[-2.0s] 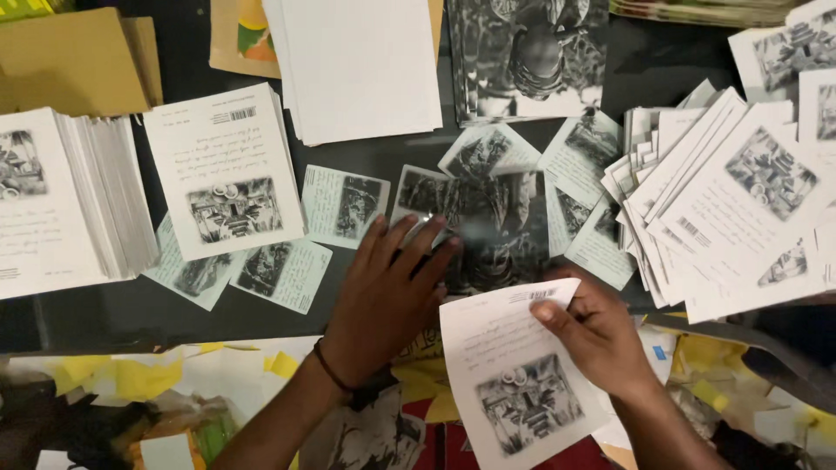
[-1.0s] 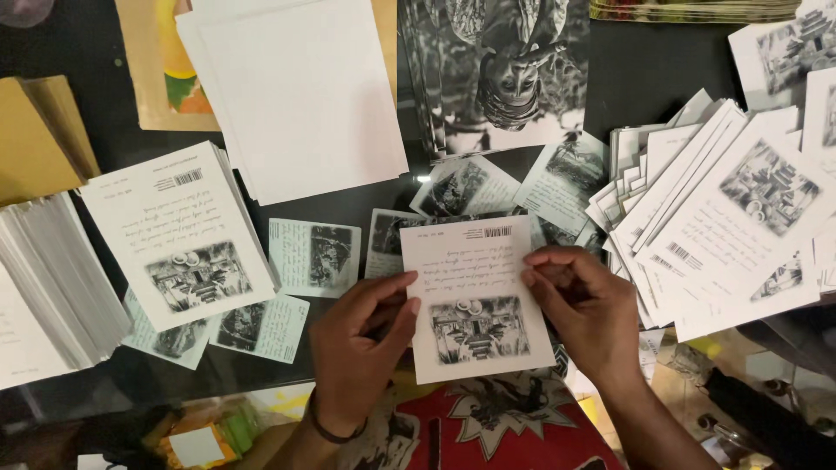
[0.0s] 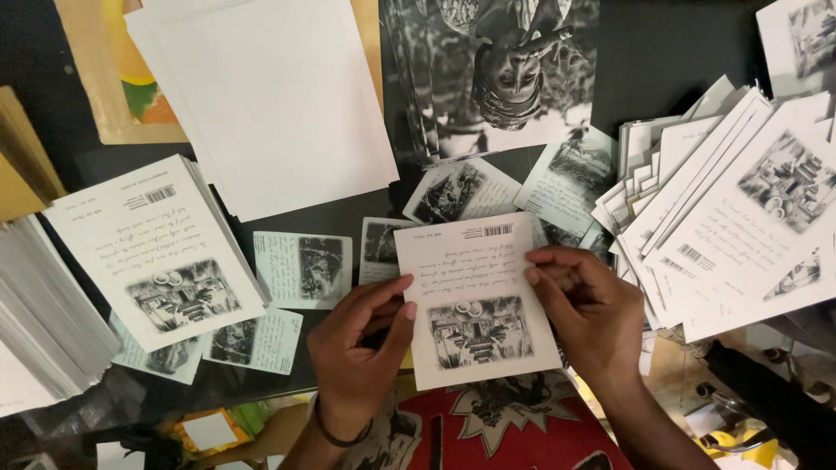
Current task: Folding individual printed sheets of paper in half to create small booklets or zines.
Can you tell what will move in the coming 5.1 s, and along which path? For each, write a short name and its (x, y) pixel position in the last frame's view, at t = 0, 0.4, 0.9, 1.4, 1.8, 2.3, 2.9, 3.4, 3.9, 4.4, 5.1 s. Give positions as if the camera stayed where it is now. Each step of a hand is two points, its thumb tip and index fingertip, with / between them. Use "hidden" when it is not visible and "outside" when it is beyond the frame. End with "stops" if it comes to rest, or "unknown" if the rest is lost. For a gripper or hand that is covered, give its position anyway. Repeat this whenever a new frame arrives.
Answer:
printed temple sticker sheet: (478, 300) (477, 299) (477, 300) (485, 326) (450, 331) (437, 325) (451, 345) (450, 341) (499, 393) (700, 303) (721, 321)
yellow backing paper: (408, 360) (407, 360) (406, 362) (462, 326) (504, 299) (633, 423) hidden hidden hidden hidden hidden
printed temple sticker sheet: (154, 252) (154, 252) (154, 252) (154, 252) (154, 252) (154, 252) (154, 252) (154, 252) (154, 252) (154, 252) (167, 264)
blank white adhesive sheet: (274, 104) (274, 104) (274, 104) (274, 104) (274, 104) (274, 104) (274, 104) (274, 104) (274, 104) (274, 104) (273, 145)
left hand: (410, 309)/(404, 280) (410, 306)/(406, 278) (411, 304)/(404, 265) (436, 309)/(453, 283) (444, 382)/(398, 339) (431, 406)/(426, 363) (419, 427)/(446, 409) (427, 426)/(439, 415) outside (240, 402)/(209, 382) (189, 400)/(190, 391)
right hand: (532, 273)/(533, 260) (531, 272)/(534, 259) (529, 274)/(526, 242) (525, 307)/(537, 231) (545, 354)/(565, 342) (630, 468)/outside (458, 310)/(490, 342) (407, 245)/(440, 282) (552, 399)/(578, 355) (682, 299)/(747, 286) (314, 256)/(328, 259)

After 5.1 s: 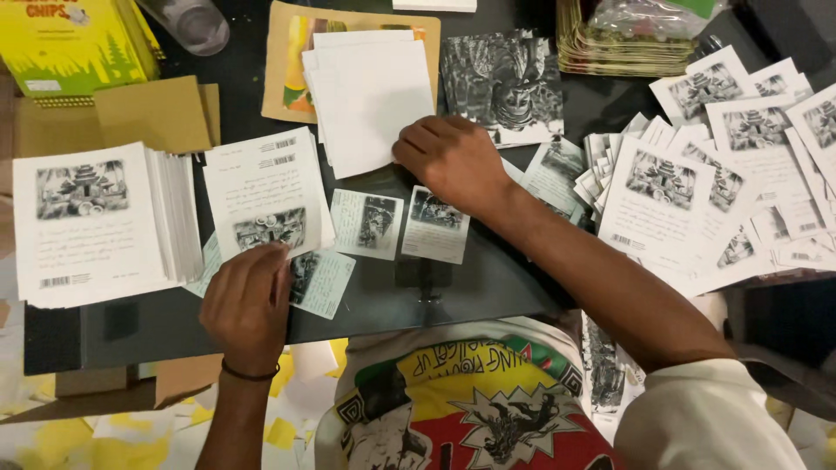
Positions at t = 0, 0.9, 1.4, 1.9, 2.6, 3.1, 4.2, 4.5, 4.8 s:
printed temple sticker sheet: (265, 202) (479, 270) (440, 259) (443, 258) (446, 255) (444, 254) (442, 254) (441, 254) (428, 260)
blank white adhesive sheet: (375, 107) (488, 208) (520, 247) stops
left hand: (282, 255)/(284, 250) (509, 340)/(496, 312) (488, 310)/(489, 291) (504, 311)/(504, 292) (504, 310)/(505, 300) (499, 305)/(506, 297) (499, 310)/(504, 297) (494, 306)/(501, 296) (473, 297)/(479, 295)
right hand: (401, 143)/(406, 152) (526, 263)/(519, 261) (501, 319)/(490, 305) (505, 303)/(504, 299) (498, 305)/(501, 300) (498, 304)/(503, 299) (501, 301)/(502, 294) (501, 307)/(501, 295) (513, 307)/(512, 303)

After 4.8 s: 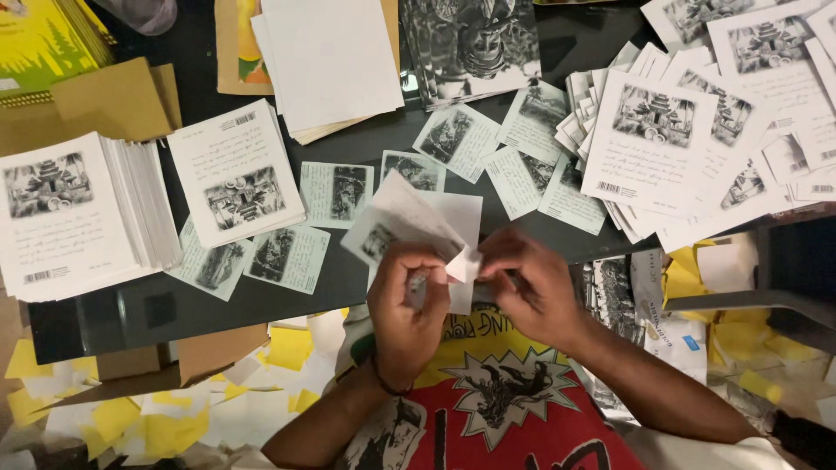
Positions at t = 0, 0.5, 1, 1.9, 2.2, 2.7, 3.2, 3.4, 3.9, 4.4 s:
printed temple sticker sheet: (405, 228) (421, 252) (507, 340) (489, 302) (474, 274) (491, 258) (465, 226) (468, 211) (462, 207) (453, 191)
blank white adhesive sheet: (457, 219) (457, 219) (457, 219) (457, 219) (428, 191) (453, 211) stops
left hand: (438, 262)/(444, 260) (459, 287)/(456, 275) (466, 292)/(455, 284) (361, 239)/(364, 208) (391, 250)/(375, 222) (397, 203)/(396, 195) (404, 210)/(403, 203) (412, 206)/(407, 200) (401, 197)/(397, 187) (397, 183)/(392, 171)
right hand: (488, 270)/(486, 265) (469, 267)/(476, 250) (513, 274)/(518, 269) (521, 239)/(517, 240) (498, 208)/(502, 216) (515, 195)/(514, 206) (500, 183)/(497, 160) (510, 171)/(509, 163) (496, 171)/(490, 160) (486, 158)/(481, 155)

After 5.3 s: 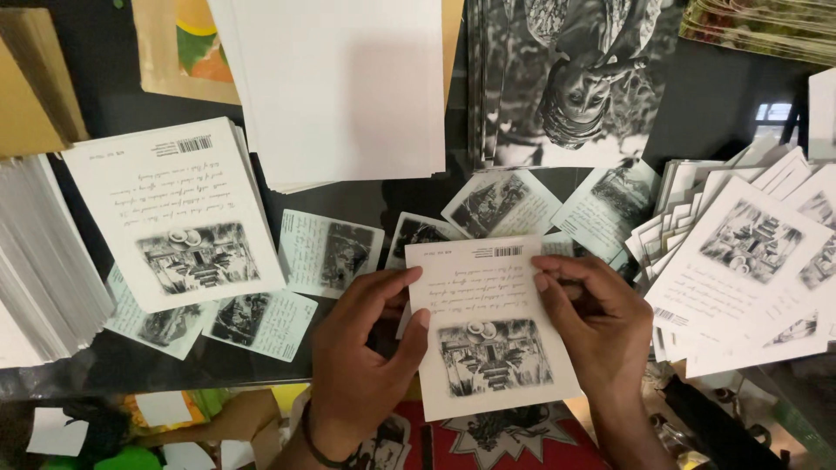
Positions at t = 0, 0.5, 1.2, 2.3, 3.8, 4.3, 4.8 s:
printed temple sticker sheet: (492, 328) (492, 328) (492, 327) (500, 378) (457, 299) (451, 369) (448, 374)
white backing paper: hidden hidden hidden hidden (431, 383) (569, 247) hidden
left hand: (421, 313)/(415, 271) (421, 310)/(416, 272) (422, 310)/(415, 267) (438, 313)/(489, 318) (413, 445)/(423, 418) (403, 447)/(422, 420) (414, 442)/(421, 421)
right hand: (539, 281)/(538, 264) (540, 277)/(537, 263) (540, 278)/(538, 259) (532, 335)/(539, 283) (482, 358)/(496, 350) (713, 253)/(696, 278) (399, 454)/(427, 460)

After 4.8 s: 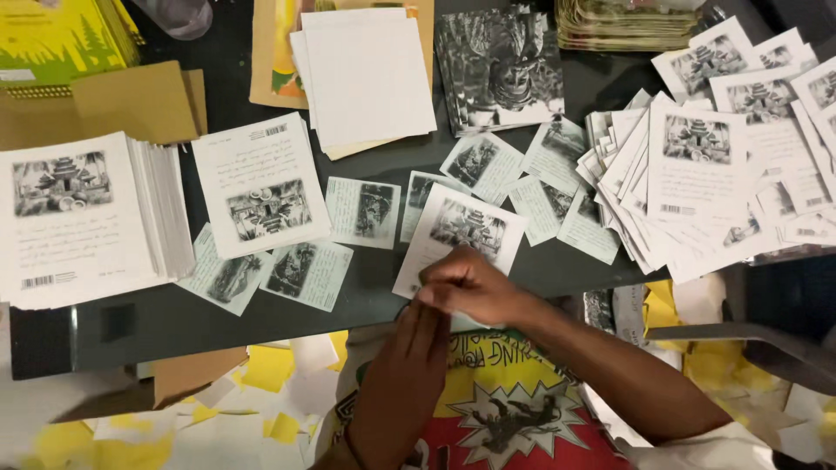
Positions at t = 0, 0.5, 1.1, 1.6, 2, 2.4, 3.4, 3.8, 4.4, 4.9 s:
printed temple sticker sheet: (460, 243) (462, 259) (469, 264) (409, 252) (431, 286) (455, 249) (458, 233) (460, 231) (458, 229) (471, 238)
black-and-white portrait photo: (503, 69) (503, 69) (503, 69) (520, 82) (510, 217) (557, 208) stops
yellow backing paper: hidden hidden hidden hidden hidden hidden hidden hidden (497, 288) (516, 263)
left hand: (444, 345)/(446, 311) (442, 344)/(448, 305) (461, 313)/(461, 307) (358, 301)/(382, 276) (376, 258)/(400, 225) (465, 258)/(464, 223) (513, 297)/(510, 277) (506, 290)/(509, 277) (499, 290)/(505, 278) (469, 289)/(471, 284)
right hand: (429, 294)/(454, 309) (395, 233)/(421, 248) (500, 122)/(494, 107) (524, 125)/(531, 136) (496, 285)/(489, 278) (493, 283)/(496, 268) (503, 285)/(503, 279) (502, 283)/(508, 278) (501, 292)/(505, 279) (537, 285)/(519, 277)

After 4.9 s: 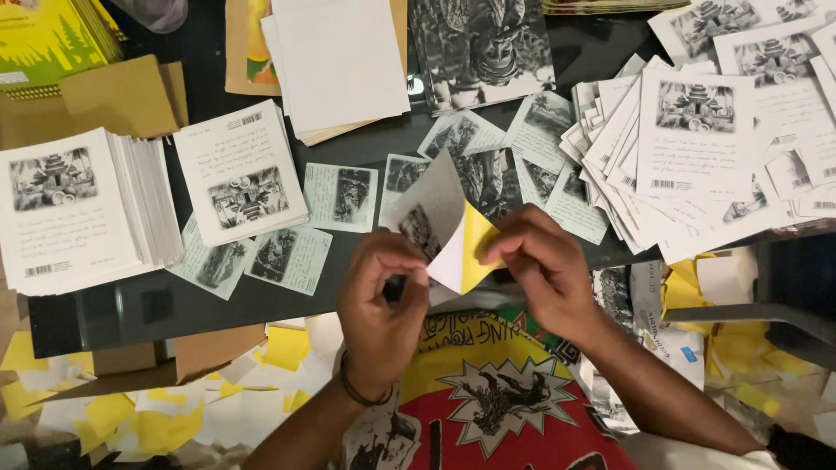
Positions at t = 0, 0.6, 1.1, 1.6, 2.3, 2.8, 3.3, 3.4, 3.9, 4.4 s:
printed temple sticker sheet: (428, 222) (510, 381) (527, 274) (488, 224) (480, 193) stops
black-and-white portrait photo: (491, 183) (491, 183) (467, 180) (469, 165) hidden hidden hidden hidden hidden hidden
yellow backing paper: (478, 245) (507, 315) (448, 315) (452, 294) (458, 267) (489, 259) (493, 258) stops
left hand: (425, 274)/(425, 268) (442, 292)/(481, 277) (436, 276)/(449, 241) (428, 212)/(435, 203) (428, 190)/(428, 175) (426, 186)/(427, 173) stops
right hand: (498, 267)/(482, 260) (536, 336)/(534, 326) (561, 214)/(562, 220) (513, 191)/(513, 202) (522, 189)/(521, 175) (520, 184)/(521, 173) stops

